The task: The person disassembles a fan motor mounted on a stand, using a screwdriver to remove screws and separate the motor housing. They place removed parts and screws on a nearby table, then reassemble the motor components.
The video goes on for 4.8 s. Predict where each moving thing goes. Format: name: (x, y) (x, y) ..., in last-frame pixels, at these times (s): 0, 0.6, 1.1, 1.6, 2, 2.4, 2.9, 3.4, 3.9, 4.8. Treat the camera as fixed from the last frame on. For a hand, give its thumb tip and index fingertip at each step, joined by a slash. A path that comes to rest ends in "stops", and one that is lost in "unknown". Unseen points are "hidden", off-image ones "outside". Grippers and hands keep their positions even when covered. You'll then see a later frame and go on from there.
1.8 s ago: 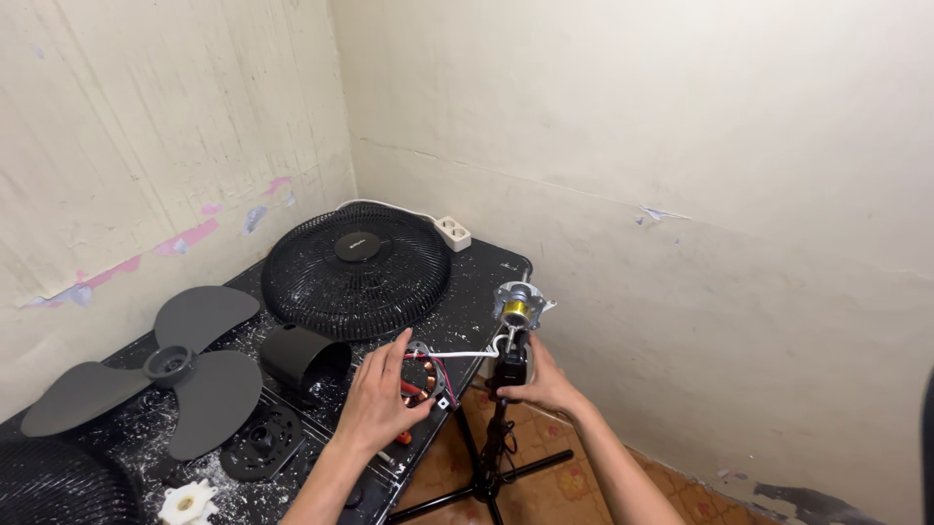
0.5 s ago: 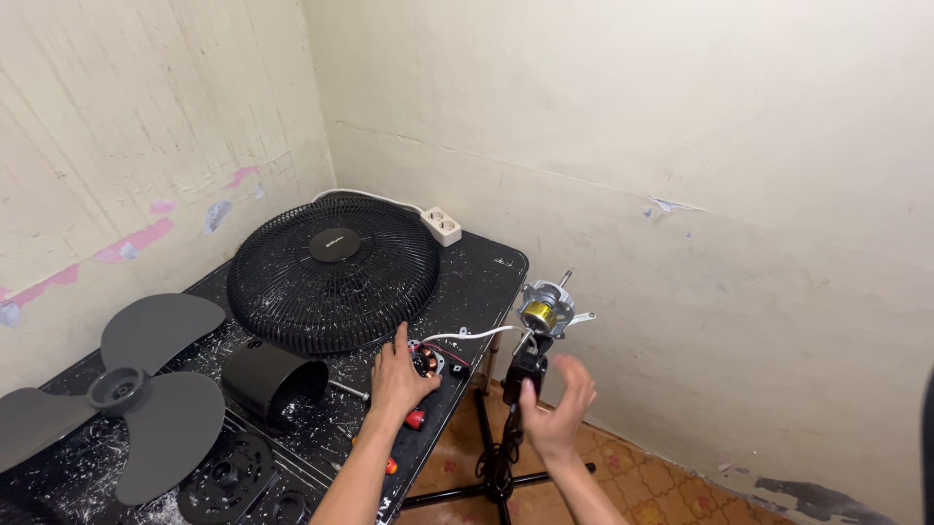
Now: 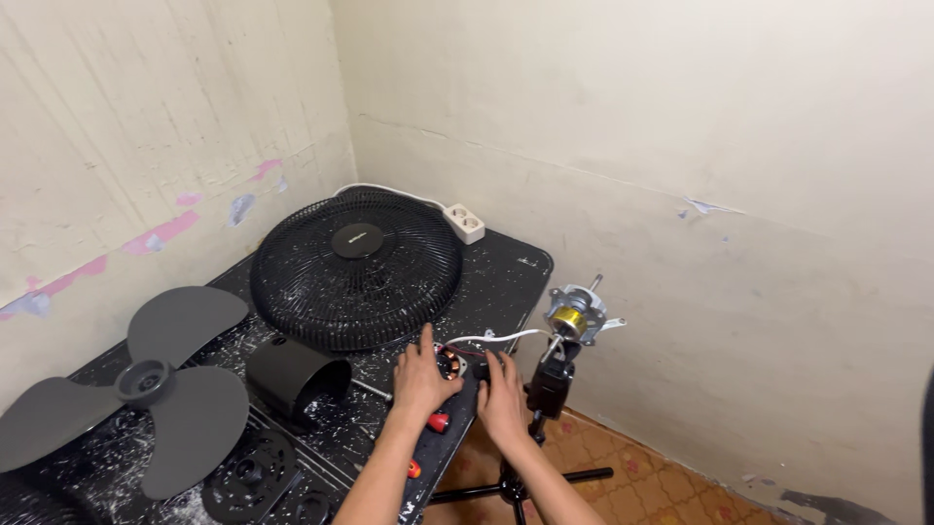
black fan stand with motor rotor: (550, 384) (550, 384) (550, 384) (549, 372) (531, 359) (530, 369) (529, 368) (523, 370) stops
left hand: (458, 385)/(423, 322) (458, 387)/(420, 326) (459, 393)/(417, 328) (449, 401)/(413, 333) (451, 403)/(414, 338) (464, 380)/(451, 357) (485, 364)/(485, 351) (451, 377)/(431, 348) (457, 389)/(423, 330) (468, 384)/(473, 375)
right hand: (484, 385)/(489, 352) (473, 382)/(487, 352) (508, 411)/(516, 389) (522, 384)/(549, 357) (506, 374)/(528, 342) (508, 385)/(532, 339) (508, 391)/(529, 346) (506, 392)/(529, 346) (506, 395)/(527, 352) (507, 397)/(525, 357)

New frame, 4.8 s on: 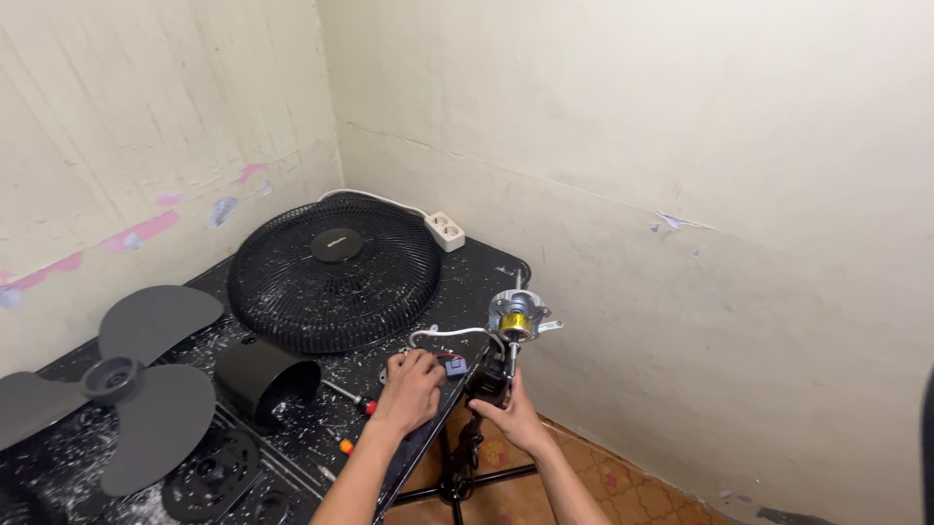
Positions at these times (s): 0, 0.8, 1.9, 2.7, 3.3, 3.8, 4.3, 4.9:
black fan stand with motor rotor: (489, 379) (491, 384) (494, 413) (509, 392) (505, 390) (496, 404) (465, 429) (465, 429)
motor stator with copper coils: (409, 373) (407, 381) (404, 395) stops
left hand: (436, 389)/(441, 380) (420, 394)/(380, 337) outside outside outside outside outside outside
right hand: (473, 403)/(494, 363) (472, 410)/(501, 361) (514, 408)/(540, 385) (490, 396)/(535, 362) (495, 391)/(539, 356) (490, 402)/(533, 366) (471, 440)/(471, 427) (450, 449)/(444, 419)

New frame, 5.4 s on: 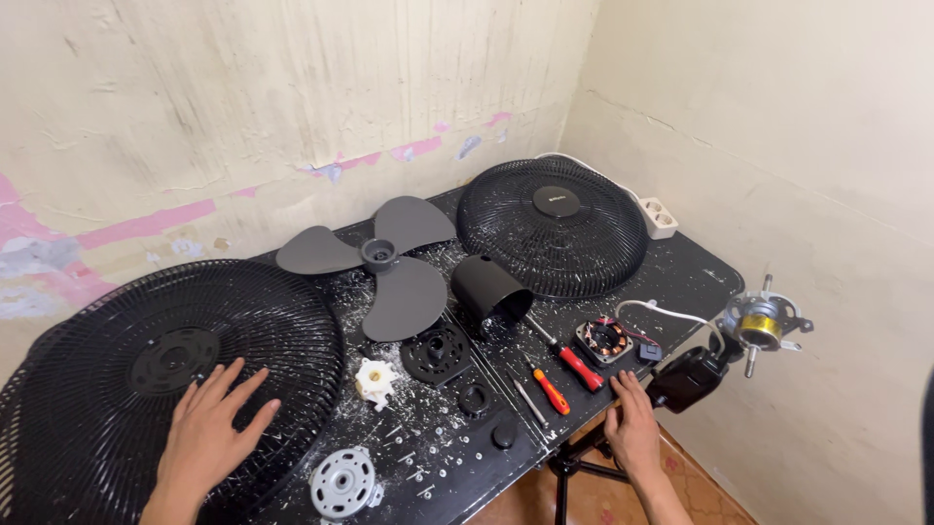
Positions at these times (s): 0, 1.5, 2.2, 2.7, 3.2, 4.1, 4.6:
black fan stand with motor rotor: (687, 379) (687, 379) (690, 376) (682, 367) (678, 365) (788, 451) outside
motor stator with copper coils: (603, 340) (603, 340) (603, 340) (603, 340) (598, 333) (703, 378) (747, 475)
left hand: (273, 406)/(261, 371) (264, 398)/(251, 365) (280, 367)/(263, 335) (529, 336)/(521, 333) (606, 367)/(586, 289) (696, 411)/(701, 328) (738, 507)/(748, 412)
right hand: (614, 407)/(615, 379) (599, 412)/(596, 371) (664, 375)/(711, 353) (653, 379)/(695, 346) (643, 388)/(668, 358) (737, 463)/(806, 434) outside

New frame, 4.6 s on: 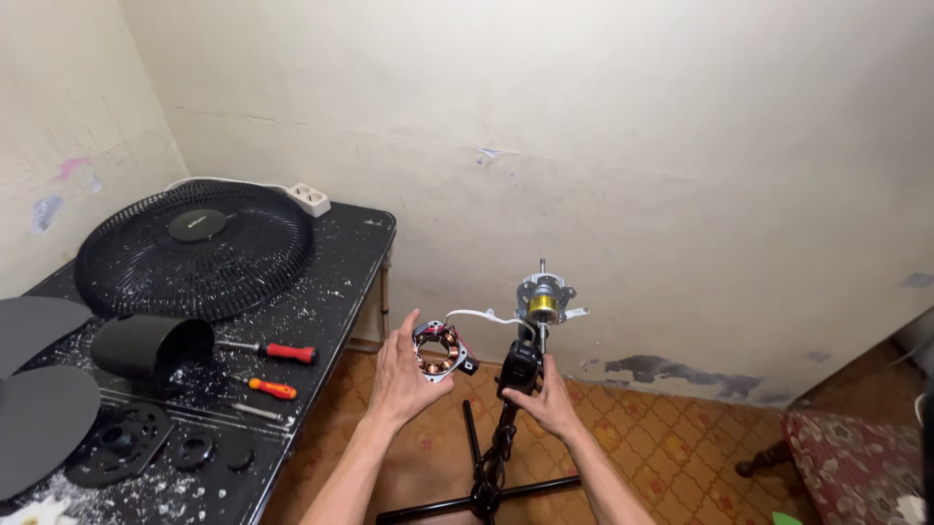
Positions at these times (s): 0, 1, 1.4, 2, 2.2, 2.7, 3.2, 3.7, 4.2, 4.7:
black fan stand with motor rotor: (521, 366) (516, 388) (522, 412) (522, 412) (522, 412) (522, 412) (522, 412) (521, 391) (531, 378) (531, 394)
motor stator with copper coils: (436, 350) (449, 389) (441, 411) (483, 433) (517, 430) (570, 423) (637, 419) (645, 403) (655, 374) (642, 387)
left hand: (446, 375)/(412, 308) (466, 418)/(413, 355) (459, 437)/(408, 393) (473, 453)/(484, 453) (499, 459)/(536, 458) (546, 455)/(606, 452) (596, 416)/(611, 352) (536, 418)/(523, 369) (551, 385)/(522, 366) (555, 405)/(516, 362)
right hand: (505, 391)/(529, 352) (505, 415)/(554, 358) (564, 417)/(567, 408) (563, 435)/(571, 421) (554, 454)/(577, 419) (582, 449)/(589, 387) (650, 447)/(649, 380) (664, 421)/(653, 372) (670, 384)/(667, 342) (652, 400)/(657, 351)

